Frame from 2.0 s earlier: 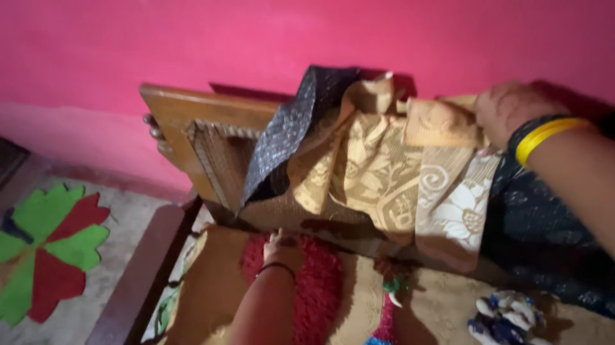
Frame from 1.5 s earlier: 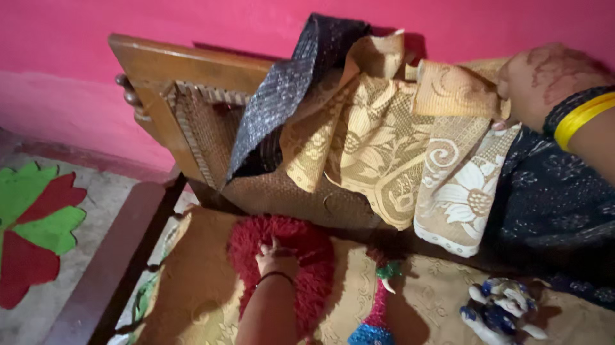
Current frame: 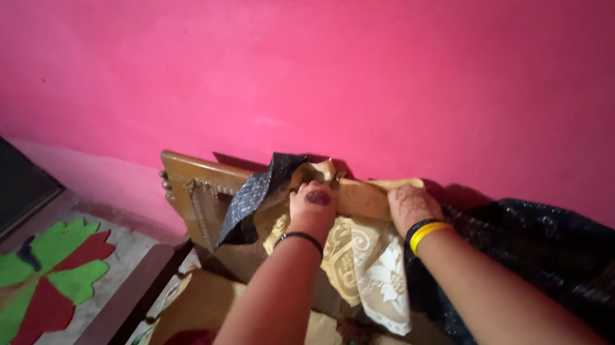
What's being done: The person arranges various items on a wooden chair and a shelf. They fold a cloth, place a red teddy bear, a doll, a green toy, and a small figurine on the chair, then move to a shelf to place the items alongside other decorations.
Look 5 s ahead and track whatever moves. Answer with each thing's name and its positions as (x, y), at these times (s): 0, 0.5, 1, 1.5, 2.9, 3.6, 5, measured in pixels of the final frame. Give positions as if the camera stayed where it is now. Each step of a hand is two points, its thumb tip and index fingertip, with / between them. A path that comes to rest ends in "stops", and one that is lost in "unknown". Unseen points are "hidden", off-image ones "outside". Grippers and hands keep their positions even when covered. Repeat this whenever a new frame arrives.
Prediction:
cream lace cloth: (354, 235) (367, 243) (393, 243) (419, 224) (381, 204) (338, 195) (260, 192)
left hand: (330, 200)/(327, 191) (332, 205)/(326, 203) (349, 223)/(342, 202) (391, 214)/(378, 184) (382, 188)/(384, 186) (310, 175)/(314, 169) (242, 153)/(257, 155)
right hand: (401, 199)/(399, 201) (398, 215)/(396, 217) (414, 220)/(414, 223) (443, 207)/(441, 208) (454, 206)/(450, 201) (440, 198)/(438, 206) (425, 195)/(425, 203)

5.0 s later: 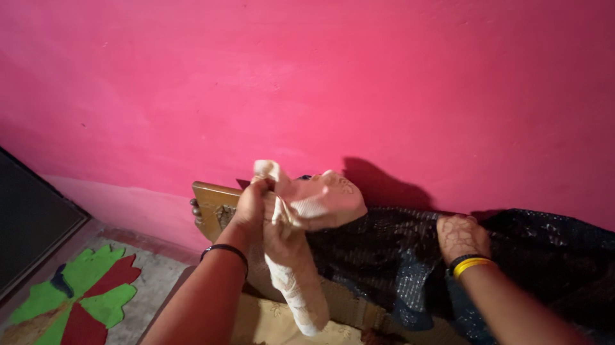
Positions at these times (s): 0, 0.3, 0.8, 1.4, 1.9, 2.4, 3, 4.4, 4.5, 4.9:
cream lace cloth: (293, 230) (290, 227) (231, 314) (256, 321) (256, 321) (256, 321) (256, 321) (256, 321) (256, 321) (223, 274)
left hand: (266, 183)/(281, 185) (288, 232)/(275, 235) (240, 293)/(230, 284) (344, 212)/(351, 182) (363, 212)/(362, 208) (381, 205)/(383, 203) (411, 235)/(409, 229) (273, 292)/(272, 274) (276, 290)/(274, 274) (275, 289)/(263, 279)
right hand: (451, 227)/(450, 235) (445, 196)/(446, 207) (441, 189)/(440, 199) (472, 229)/(471, 230) (496, 227)/(497, 231) (529, 231)/(519, 225) (549, 310)/(540, 307) (353, 306)/(359, 300) (347, 302)/(358, 292) (330, 285)/(350, 270)

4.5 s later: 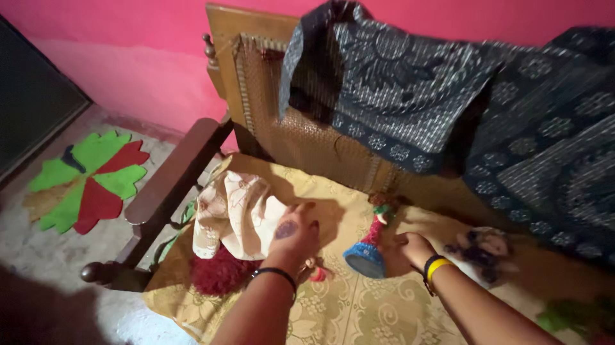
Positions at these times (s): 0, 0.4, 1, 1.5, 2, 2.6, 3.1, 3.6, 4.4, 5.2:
cream lace cloth: (236, 216) (251, 193) (212, 248) (225, 251) (311, 226) (310, 264) outside stops
red fluffy heart cushion: (221, 271) (221, 271) (221, 271) (221, 271) (197, 292) (205, 286) outside (312, 180) (133, 323) (248, 18)
left hand: (315, 225)/(312, 207) (308, 227)/(293, 215) (264, 233)/(259, 230) (278, 260)/(294, 248) (184, 331)/(165, 333) (176, 273)/(173, 272) (106, 179)/(136, 176) unknown
right hand: (386, 250)/(397, 241) (363, 231)/(385, 219) (314, 246)/(317, 246) (303, 248)/(290, 263) (347, 224)/(350, 212) (297, 257)/(295, 250) (149, 277)/(155, 168) (320, 159)/(324, 160) unknown

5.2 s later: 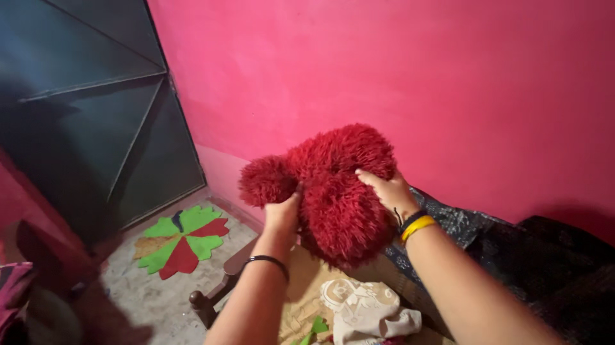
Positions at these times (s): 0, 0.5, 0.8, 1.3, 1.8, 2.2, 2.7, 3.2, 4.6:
red fluffy heart cushion: (332, 192) (334, 225) (341, 222) (332, 205) (351, 142) (244, 217) (288, 175) (233, 248) (88, 51)
left hand: (300, 183)/(286, 191) (325, 167)/(315, 152) (286, 179)/(303, 186) (322, 144)/(328, 144) (266, 203)/(266, 206) (239, 186)/(252, 188) (203, 191)/(237, 196) (158, 170)/(172, 184) outside
right hand: (357, 172)/(356, 163) (332, 182)/(323, 176) (352, 167)/(339, 157) (354, 175)/(352, 153) (357, 156)/(368, 157) (292, 230)/(269, 191) (312, 190)/(327, 180) (267, 248)/(261, 227) outside

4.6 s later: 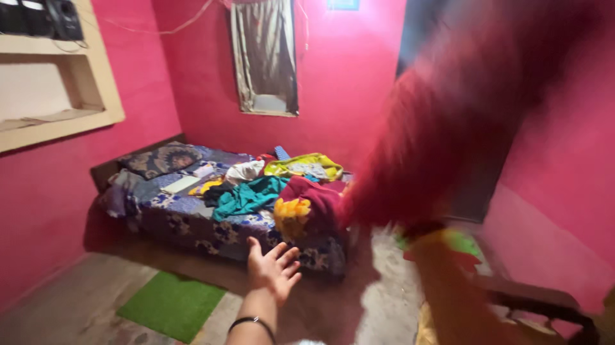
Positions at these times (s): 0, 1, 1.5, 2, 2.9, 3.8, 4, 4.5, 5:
red fluffy heart cushion: (461, 115) (189, 326) outside hidden hidden hidden hidden hidden hidden
left hand: (250, 238)/(285, 243) outside/(75, 328) unknown
right hand: (336, 193)/(345, 179) (228, 234)/(217, 219) outside/(60, 344) unknown

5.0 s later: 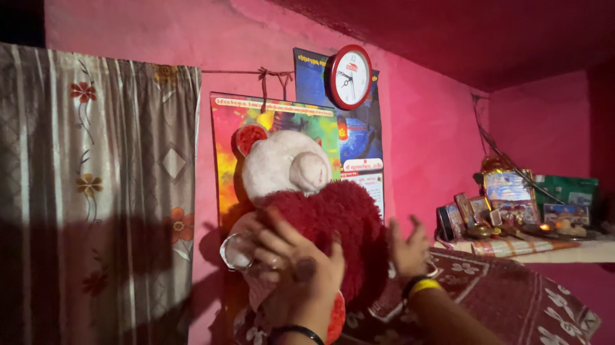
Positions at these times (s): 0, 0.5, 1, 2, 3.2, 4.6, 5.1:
red fluffy heart cushion: (327, 235) (330, 236) (353, 234) (351, 228) (338, 224) (338, 239) (301, 244)
white teddy bear with red ears and feet: (283, 201) (300, 205) (325, 210) (320, 207) stops
left hand: (339, 236)/(265, 209) (294, 228)/(241, 237) (327, 226)/(272, 223) (363, 258)/(366, 222) (350, 270)/(330, 222) (325, 260)/(326, 233) (315, 295)/(318, 262)
right hand: (390, 221)/(413, 216) (393, 237)/(397, 226) (407, 232)/(424, 224) (399, 261)/(396, 241) (356, 247)/(373, 219) (370, 274)/(386, 240) (389, 291)/(392, 283)

